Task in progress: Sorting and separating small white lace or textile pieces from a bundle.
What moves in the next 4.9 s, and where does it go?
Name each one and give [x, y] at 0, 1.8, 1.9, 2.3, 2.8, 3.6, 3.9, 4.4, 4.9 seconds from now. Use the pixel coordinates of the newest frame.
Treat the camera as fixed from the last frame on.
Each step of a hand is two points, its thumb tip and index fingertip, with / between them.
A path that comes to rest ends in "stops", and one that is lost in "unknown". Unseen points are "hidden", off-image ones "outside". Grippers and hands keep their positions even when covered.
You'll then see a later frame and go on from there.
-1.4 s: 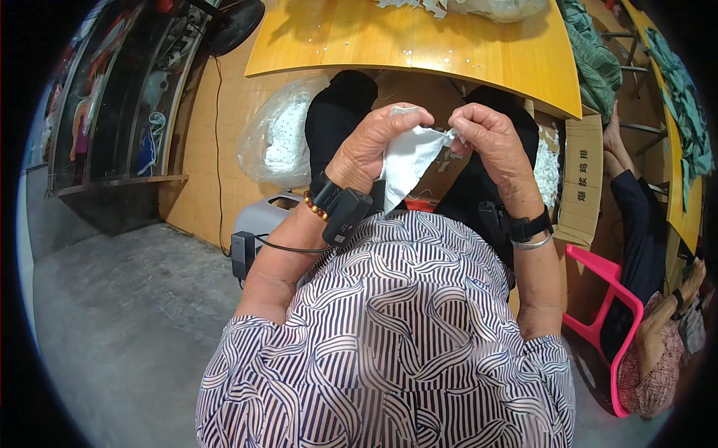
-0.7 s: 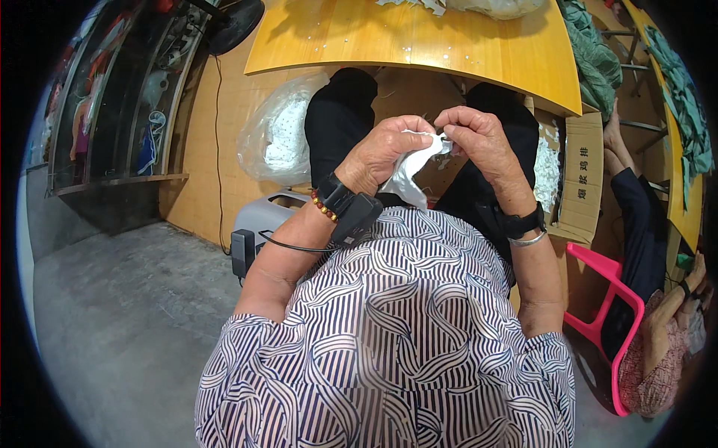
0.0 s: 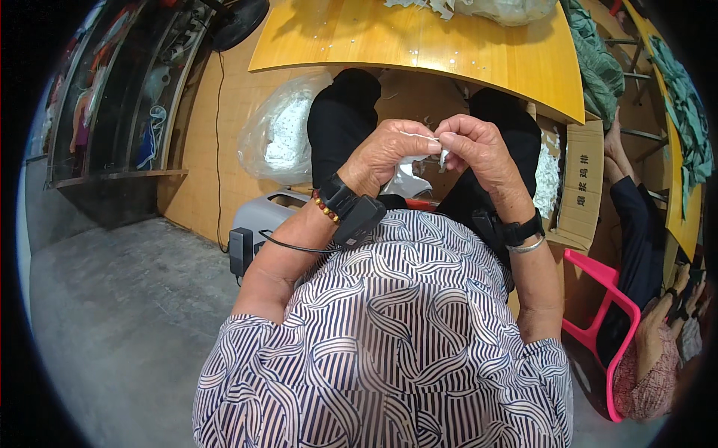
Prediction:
white lace piece: [408, 178] [287, 127] [286, 130] hidden hidden hidden hidden hidden hidden
white lace piece: hidden hidden hidden hidden [453, 71] [452, 123] [454, 107] [453, 116] [447, 116]
left hand: [436, 146]/[436, 144] [270, 135]/[273, 130] [269, 144]/[273, 140] [279, 146]/[286, 143] [397, 111]/[407, 102] [457, 120]/[461, 95] [453, 122]/[458, 89] [431, 105]/[429, 85] [419, 103]/[419, 88]
right hand: [445, 135]/[440, 137] [450, 49]/[449, 43] [453, 42]/[453, 33] [467, 4]/[465, 1] [475, 89]/[473, 85] [482, 122]/[468, 110] [476, 103]/[472, 87] [481, 104]/[476, 91] [478, 107]/[472, 93]

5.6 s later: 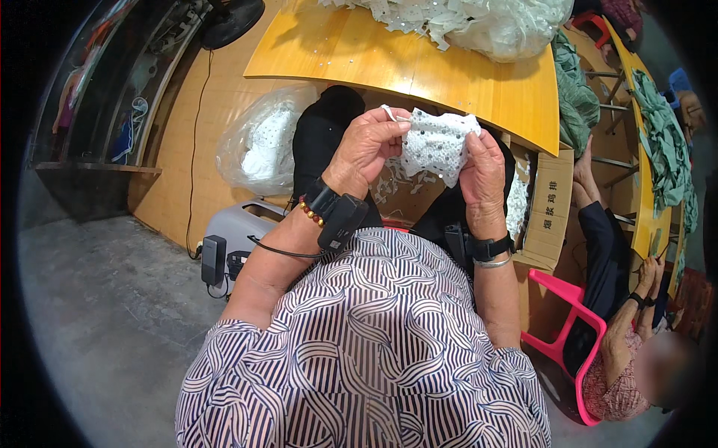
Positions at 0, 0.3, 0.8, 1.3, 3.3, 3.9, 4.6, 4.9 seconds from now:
white lace piece: [436, 146] [402, 149] [404, 190] [401, 196] [427, 160] [389, 144] hidden hidden
left hand: [405, 122]/[409, 115] [409, 124]/[412, 110] [431, 171]/[442, 136] [431, 166]/[433, 166] [404, 148]/[411, 123] [359, 145]/[365, 114] [274, 165]/[273, 164] [263, 150]/[267, 146]
right hand: [469, 137]/[462, 122] [465, 153]/[466, 134] [433, 152]/[432, 155] [448, 142]/[452, 143] [455, 158]/[448, 127] [427, 140]/[425, 108] outside outside

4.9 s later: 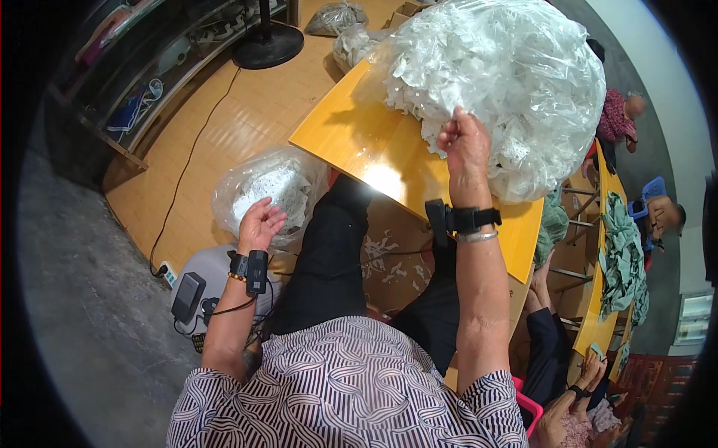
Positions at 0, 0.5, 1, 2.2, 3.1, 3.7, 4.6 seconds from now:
white lace piece: hidden [444, 207] [424, 240] [408, 264] [400, 278] [409, 269] [414, 275]
left hand: [267, 205]/[269, 200] [406, 226]/[414, 218] [413, 224]/[425, 227] [413, 238]/[417, 224] [423, 249]/[427, 250] [420, 226]/[425, 232] [422, 237]/[423, 225]
right hand: [462, 109]/[458, 119] [456, 221]/[449, 220] [430, 267]/[421, 262] [441, 242]/[441, 239] [439, 243]/[433, 248] [489, 269]/[490, 270] [424, 276]/[430, 261]

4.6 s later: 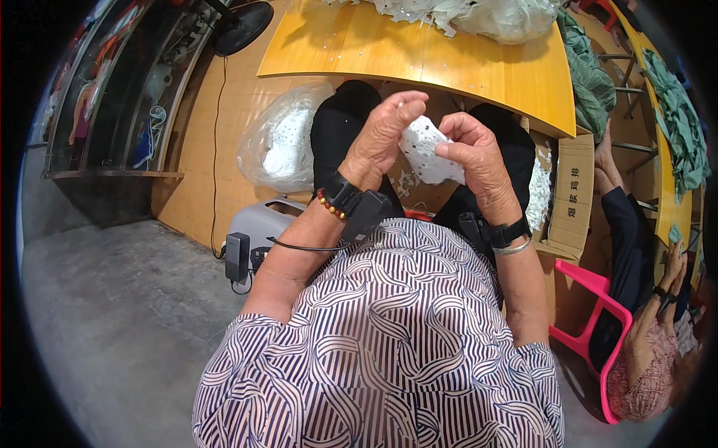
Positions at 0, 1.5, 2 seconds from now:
white lace piece: [429, 152] [439, 123] [400, 119]
left hand: [417, 105]/[423, 97] [401, 123]/[415, 103] [382, 119]/[357, 78]
right hand: [439, 150]/[442, 131] [463, 102]/[451, 93] [426, 104]/[416, 98]

